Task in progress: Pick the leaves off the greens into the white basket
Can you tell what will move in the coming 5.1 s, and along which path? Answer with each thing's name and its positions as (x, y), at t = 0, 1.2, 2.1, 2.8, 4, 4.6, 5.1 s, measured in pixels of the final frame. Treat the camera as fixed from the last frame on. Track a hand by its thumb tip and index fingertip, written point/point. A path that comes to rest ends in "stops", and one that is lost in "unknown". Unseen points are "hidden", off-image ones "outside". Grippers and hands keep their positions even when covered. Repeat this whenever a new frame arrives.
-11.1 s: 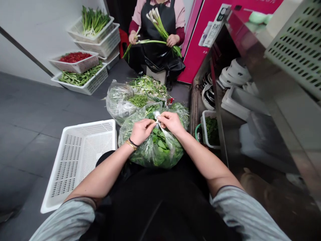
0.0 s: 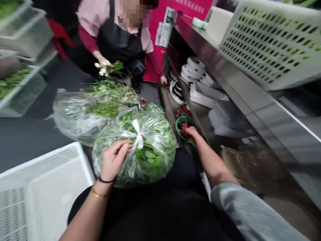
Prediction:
clear plastic bag of leafy greens: (136, 147) (135, 154) (136, 155) (137, 155) (140, 153) (140, 154) (140, 150)
red-handled scissors: (186, 129) (160, 165) (168, 171) (153, 160) (123, 201) (119, 196) (157, 225)
white plastic bag knot: (138, 136) (130, 147) (127, 148) (131, 153) (71, 183) (72, 196) outside
left hand: (126, 147)/(130, 144) (132, 147)/(130, 147) (129, 148)/(129, 150) (129, 155)/(130, 161) (74, 182)/(69, 179) (68, 200)/(69, 195) outside
right hand: (182, 127)/(185, 132) (151, 154)/(156, 177) (156, 163)/(163, 183) (144, 158)/(155, 166) (115, 225)/(112, 228) (106, 185)/(110, 214) outside/(162, 228)

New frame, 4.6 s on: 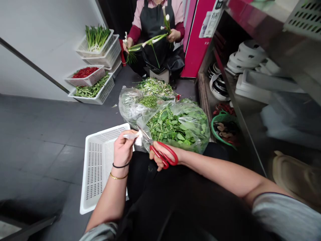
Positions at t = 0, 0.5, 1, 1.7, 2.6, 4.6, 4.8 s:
red-handled scissors: (158, 149) (183, 163) (224, 149) (249, 139) (227, 87) hidden hidden
white plastic bag knot: (135, 137) (92, 142) (152, 140) (234, 137) hidden hidden hidden
left hand: (135, 137)/(134, 136) (96, 142)/(94, 141) unknown
right hand: (152, 138)/(152, 157) (187, 167)/(186, 171) (209, 160)/(211, 154) (230, 144)/(234, 143) (213, 96)/(214, 97) unknown

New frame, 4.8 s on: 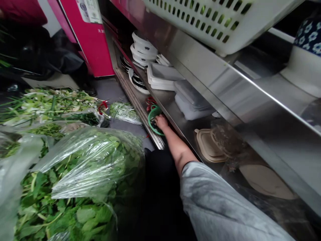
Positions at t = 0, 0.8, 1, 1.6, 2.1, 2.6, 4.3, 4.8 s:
black disposable glove: (155, 123) (117, 154) hidden outside (157, 233) hidden hidden hidden
right hand: (156, 121)/(156, 120) (140, 133)/(141, 131) unknown

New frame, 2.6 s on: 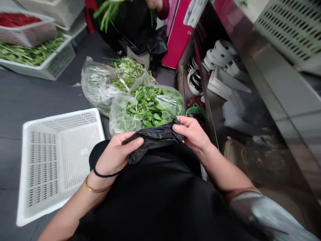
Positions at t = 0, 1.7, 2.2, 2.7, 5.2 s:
black disposable glove: (152, 137) hidden hidden hidden (118, 110)

